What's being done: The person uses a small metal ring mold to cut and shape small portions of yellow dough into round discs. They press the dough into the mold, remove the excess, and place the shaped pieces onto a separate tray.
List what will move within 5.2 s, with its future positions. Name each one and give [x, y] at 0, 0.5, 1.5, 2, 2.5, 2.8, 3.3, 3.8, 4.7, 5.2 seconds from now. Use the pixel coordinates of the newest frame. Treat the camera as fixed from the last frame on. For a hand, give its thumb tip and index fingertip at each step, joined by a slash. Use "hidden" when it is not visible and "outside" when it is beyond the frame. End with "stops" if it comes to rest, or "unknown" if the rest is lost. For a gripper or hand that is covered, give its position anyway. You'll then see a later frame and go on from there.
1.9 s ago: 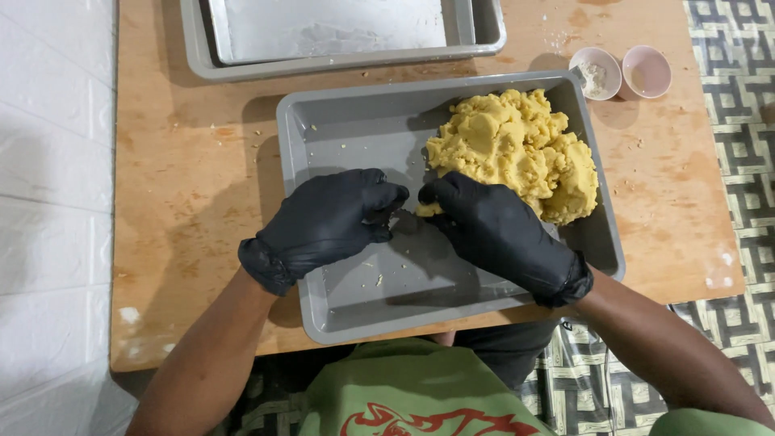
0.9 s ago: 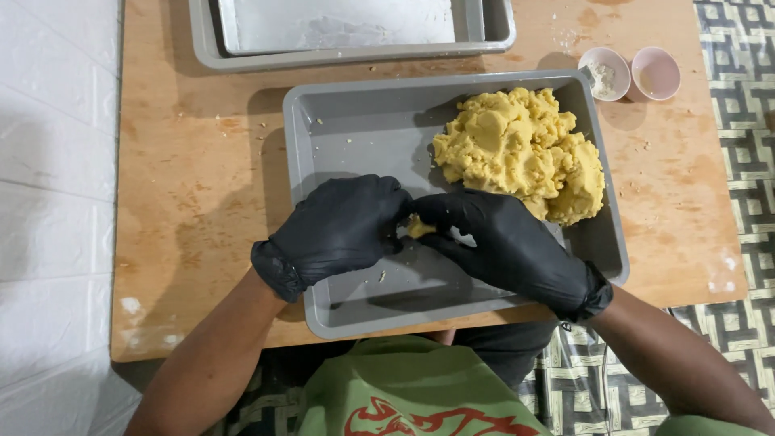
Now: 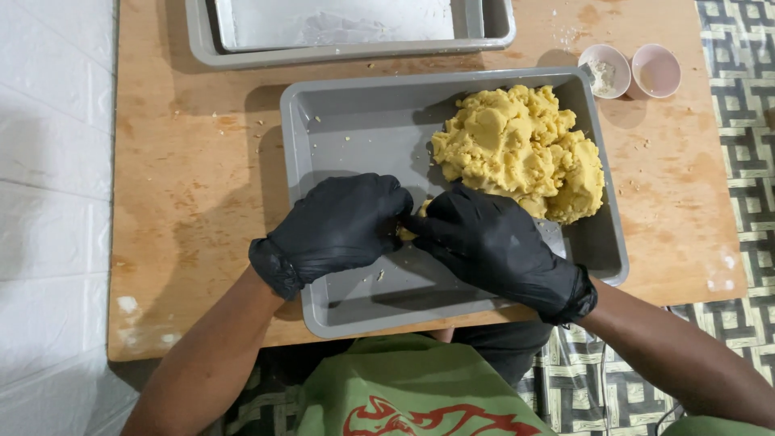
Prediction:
ragged yellow dough scrap: hidden hidden [435, 207] [431, 208] [434, 207] [434, 206] [434, 207] [435, 209] [444, 187] [451, 190]
left hand: [401, 242]/[400, 217] [409, 248]/[408, 217] [412, 257]/[412, 216] [407, 232]/[398, 226] [405, 233]/[402, 223] [405, 227]/[400, 225] [411, 244]/[401, 221] [409, 235]/[401, 225] [422, 246]/[399, 224] [416, 255]/[402, 229]
right hand: [422, 233]/[430, 224] [418, 232]/[439, 227] [431, 242]/[448, 225] [431, 250]/[426, 227] [425, 249]/[441, 232] [429, 247]/[421, 232] [436, 244]/[423, 226] [439, 243]/[437, 222] [462, 200]/[464, 187] [452, 211]/[457, 200]

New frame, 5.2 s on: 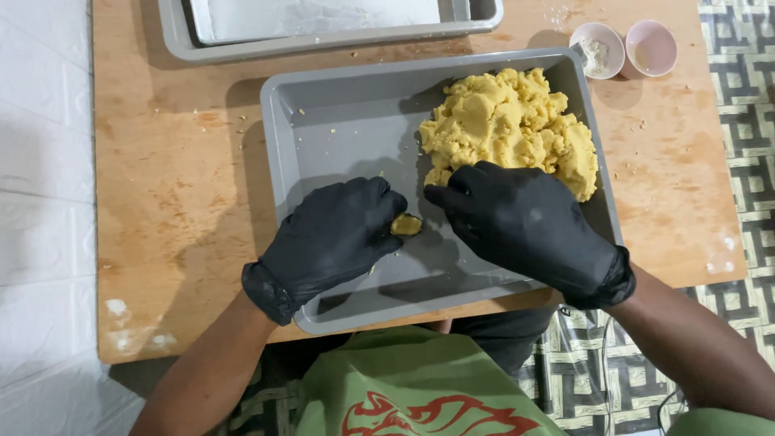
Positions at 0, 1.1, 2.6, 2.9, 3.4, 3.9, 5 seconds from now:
left hand: [407, 247]/[392, 220] [401, 244]/[392, 219] [411, 243]/[400, 207] [402, 241]/[392, 216] [401, 234]/[381, 221] [390, 228]/[383, 219] [407, 249]/[394, 215]
right hand: [439, 201]/[444, 189] [413, 229]/[423, 216] [448, 247]/[443, 217] [441, 245]/[444, 219] [424, 244]/[433, 224] [449, 224]/[415, 223] [428, 249]/[428, 205]

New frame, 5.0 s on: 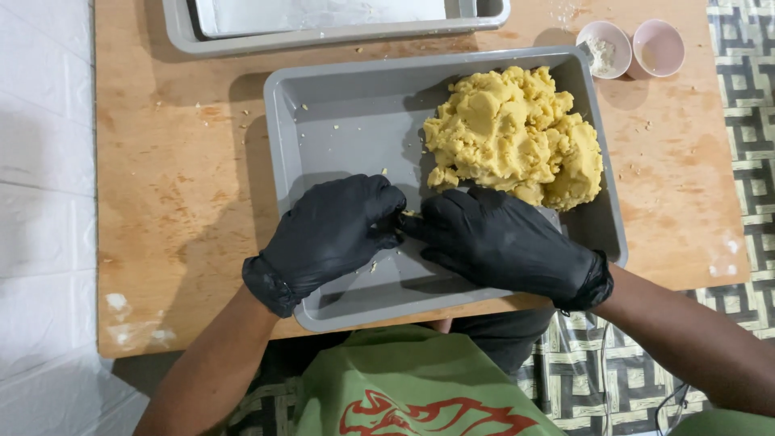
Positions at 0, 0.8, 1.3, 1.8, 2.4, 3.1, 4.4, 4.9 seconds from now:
left hand: [409, 247]/[396, 213] [411, 246]/[398, 195] [404, 240]/[397, 199] [403, 238]/[399, 193] [402, 250]/[400, 198] [402, 248]/[401, 198] [409, 246]/[396, 192] [409, 249]/[399, 188]
right hand: [430, 247]/[431, 203] [423, 249]/[430, 196] [421, 247]/[415, 208] [418, 258]/[410, 206] [419, 257]/[416, 224] [431, 255]/[411, 221] [429, 251]/[418, 215] [435, 251]/[413, 227]

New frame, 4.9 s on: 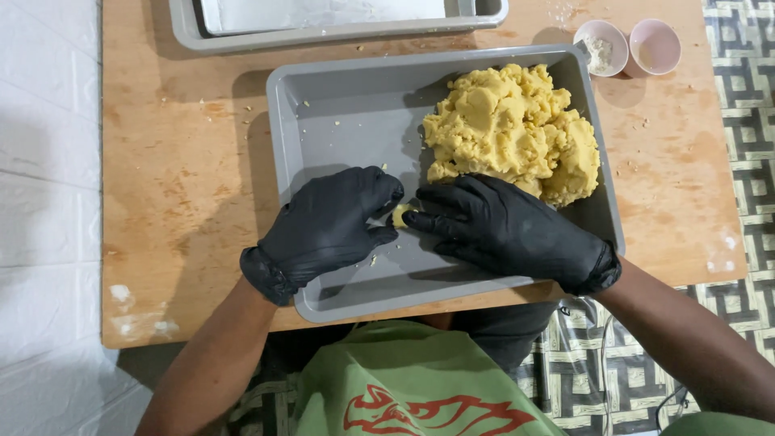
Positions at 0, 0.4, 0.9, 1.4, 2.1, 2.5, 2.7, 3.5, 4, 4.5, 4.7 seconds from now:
left hand: [409, 246]/[398, 186] [393, 230]/[395, 212] [410, 238]/[394, 197] [409, 236]/[394, 197] [397, 225]/[390, 206] [400, 239]/[401, 207] [413, 232]/[408, 209] [414, 223]/[405, 213] stops
right hand: [433, 246]/[411, 222] [439, 239]/[426, 222] [441, 237]/[429, 222] [443, 251]/[417, 211] [444, 255]/[417, 220] [445, 250]/[422, 195] [466, 245]/[445, 200] [479, 243]/[460, 206] [478, 243]/[459, 209] stops

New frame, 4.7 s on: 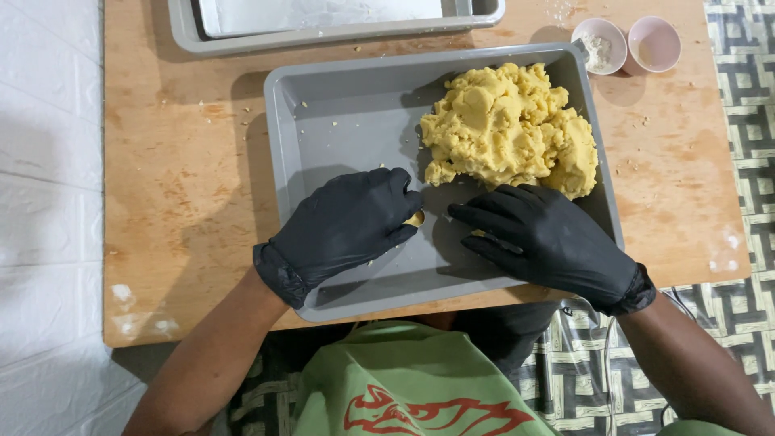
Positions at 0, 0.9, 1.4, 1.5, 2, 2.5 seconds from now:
small metal ring mold: [412, 219] [358, 163] [351, 167] stops
small yellow dough portion: [414, 219] [404, 216] stops
left hand: [408, 225]/[404, 214] [364, 171]/[363, 147] [358, 175]/[356, 149] stops
right hand: [475, 243]/[454, 214] [424, 214]/[403, 188] [411, 213]/[380, 207] [409, 214]/[382, 206] [402, 226]/[387, 209] [401, 230]/[393, 212]

